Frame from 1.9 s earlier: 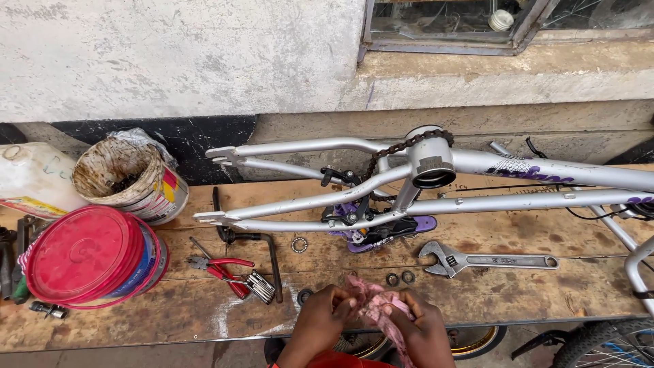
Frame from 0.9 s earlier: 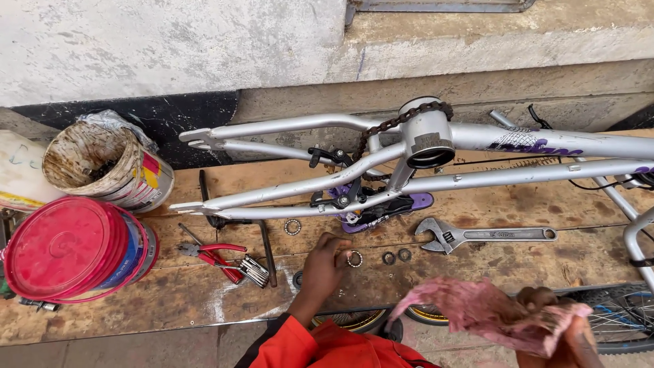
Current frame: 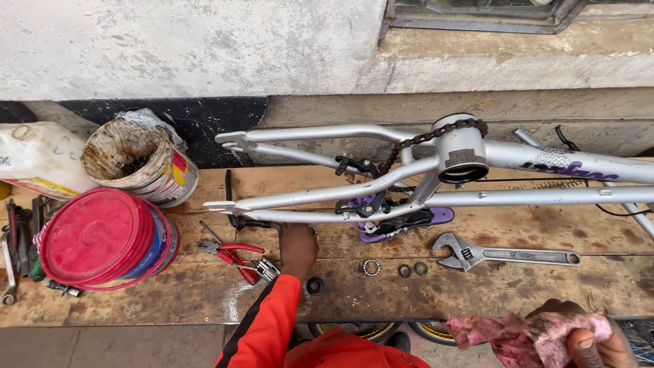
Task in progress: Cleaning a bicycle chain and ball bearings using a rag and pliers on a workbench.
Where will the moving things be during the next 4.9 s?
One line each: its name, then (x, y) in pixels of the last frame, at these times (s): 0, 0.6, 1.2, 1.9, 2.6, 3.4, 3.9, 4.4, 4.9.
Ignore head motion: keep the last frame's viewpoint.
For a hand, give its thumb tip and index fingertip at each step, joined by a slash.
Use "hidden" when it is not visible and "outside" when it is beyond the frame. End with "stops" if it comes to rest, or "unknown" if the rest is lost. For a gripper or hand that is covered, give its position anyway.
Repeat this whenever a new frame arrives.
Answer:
pink rag: (526, 335) (413, 293) (444, 324) (432, 298) (427, 310) (428, 289) (432, 290) (423, 283) (400, 273)
caged ball bearing ring: (311, 231) (359, 252) (473, 301) (464, 294) (457, 288) hidden hidden hidden (416, 288)
left hand: (318, 237)/(310, 229) (419, 291)/(424, 287) (427, 327)/(422, 303) (398, 286)/(416, 291) (395, 285)/(395, 294) (392, 266)/(383, 287) (416, 290)/(429, 295) (410, 291)/(405, 291) (410, 292)/(409, 289)
right hand: (579, 332)/(577, 311) (422, 287)/(429, 276) (472, 288)/(458, 295) (455, 284)/(453, 283) (456, 296)/(443, 260) (447, 295)/(453, 282) (449, 307)/(441, 304) (449, 304)/(451, 300) (416, 296)/(420, 300)

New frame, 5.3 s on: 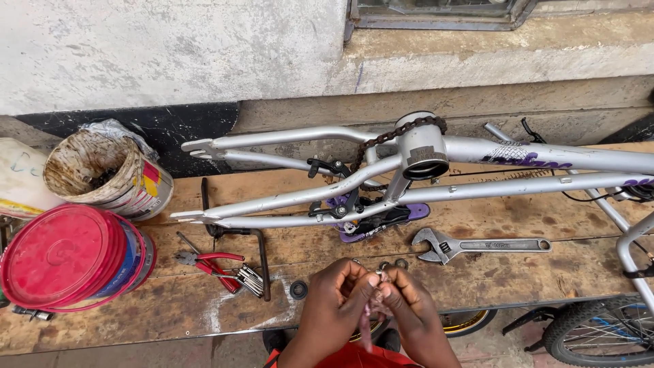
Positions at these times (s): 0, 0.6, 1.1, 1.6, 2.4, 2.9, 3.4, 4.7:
pink rag: (370, 312) (372, 263) (402, 304) (381, 335) (372, 282) (371, 313) (382, 290) (396, 303)
caged ball bearing ring: (380, 277) (375, 267) (351, 272) (375, 293) (364, 285) (365, 284) (368, 281) (381, 285)
left hand: (379, 279)/(369, 294) (367, 276)/(366, 274) (350, 265)/(361, 258) (368, 282)/(384, 269) (354, 269)/(355, 263) (348, 266)/(355, 264) (358, 266)/(360, 257) (369, 272)/(373, 268)
right hand: (385, 282)/(382, 296) (385, 283)/(377, 279) (437, 281)/(431, 282) (382, 295)/(379, 294) (368, 299)/(371, 288) (377, 281)/(374, 312) (372, 289)/(365, 304) (383, 296)/(382, 319)

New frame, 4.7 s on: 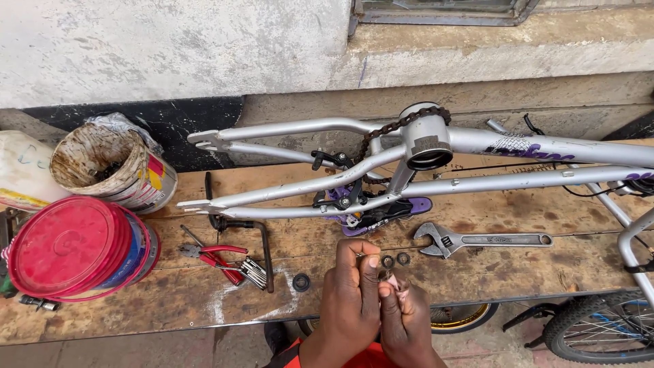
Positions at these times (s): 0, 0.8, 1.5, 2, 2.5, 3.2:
pink rag: (396, 291) (403, 297) (402, 285) (391, 275) (430, 270) (495, 207)
caged ball bearing ring: (382, 274) (393, 272) (387, 271) (360, 267) (333, 262) (195, 295)
left hand: (371, 260)/(375, 256) (385, 277)/(383, 272) (383, 280)/(379, 276) (377, 288)/(368, 288) (331, 268)/(337, 270) (219, 290)/(208, 288)
right hand: (384, 285)/(383, 308) (398, 283)/(400, 290) (396, 273)/(392, 294) (389, 272)/(382, 288) (468, 230)/(465, 251) (420, 269)/(425, 286)

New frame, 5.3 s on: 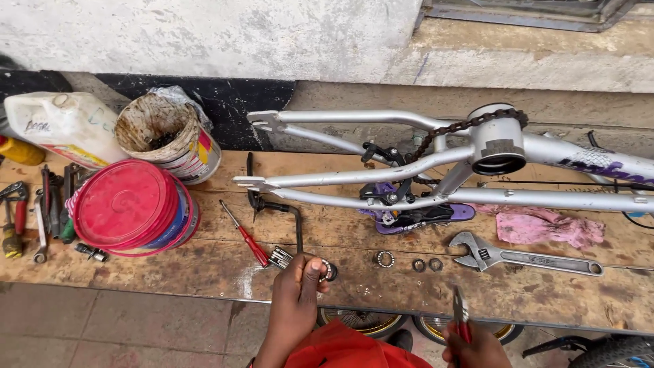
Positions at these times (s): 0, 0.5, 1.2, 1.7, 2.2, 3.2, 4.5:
caged ball bearing ring: (324, 270) (342, 257) (364, 264) (381, 268) (385, 264) (380, 272) (379, 271)
red-handled pliers: (462, 319) (469, 308) (418, 306) (422, 313) (425, 313) (422, 314) (422, 319)
left hand: (318, 262)/(324, 274) (350, 258)/(350, 261) (372, 263)/(373, 264) (388, 267)/(391, 265) (394, 263)/(396, 263) (386, 265)/(393, 269) (387, 269)/(396, 267)
right hand: (442, 332)/(449, 335) (456, 332)/(458, 324) (409, 326)/(406, 312) (416, 333)/(410, 316) (414, 328)/(415, 315) (419, 330)/(411, 326) (412, 326)/(424, 331)

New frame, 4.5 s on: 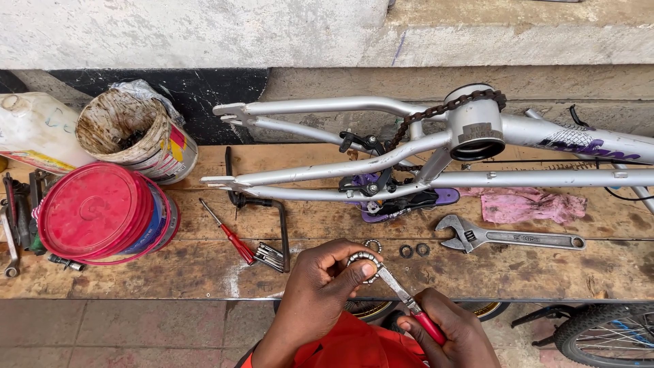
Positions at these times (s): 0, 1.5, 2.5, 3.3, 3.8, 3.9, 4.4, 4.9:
caged ball bearing ring: (364, 267) (359, 280) (364, 268) (360, 274) (363, 275) (362, 275) stops
right hand: (401, 317)/(414, 321) (403, 328)/(405, 329) (399, 324)/(403, 326) (403, 329)/(399, 325) (401, 322)/(409, 325) (400, 321)/(412, 327) (401, 324)/(397, 318) (405, 326)/(400, 320)

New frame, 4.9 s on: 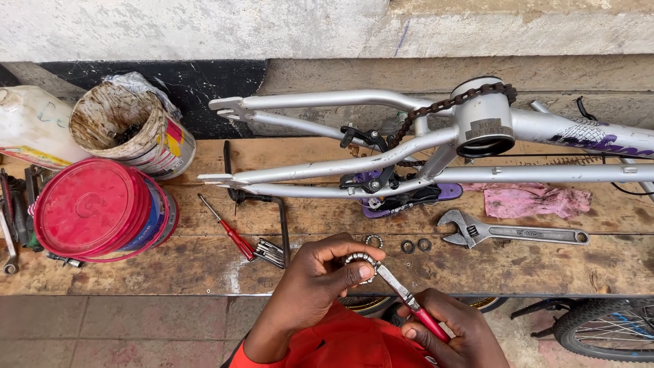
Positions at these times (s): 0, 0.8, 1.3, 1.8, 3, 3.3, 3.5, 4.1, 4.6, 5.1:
right hand: (405, 323)/(401, 317) (400, 317)/(422, 328) (404, 315)/(405, 315) (407, 320)/(408, 323) (407, 322)/(407, 321) (406, 322)/(407, 324) (406, 323)/(407, 325) (406, 320)/(422, 331) (405, 319)/(416, 328) (407, 325)/(406, 326)

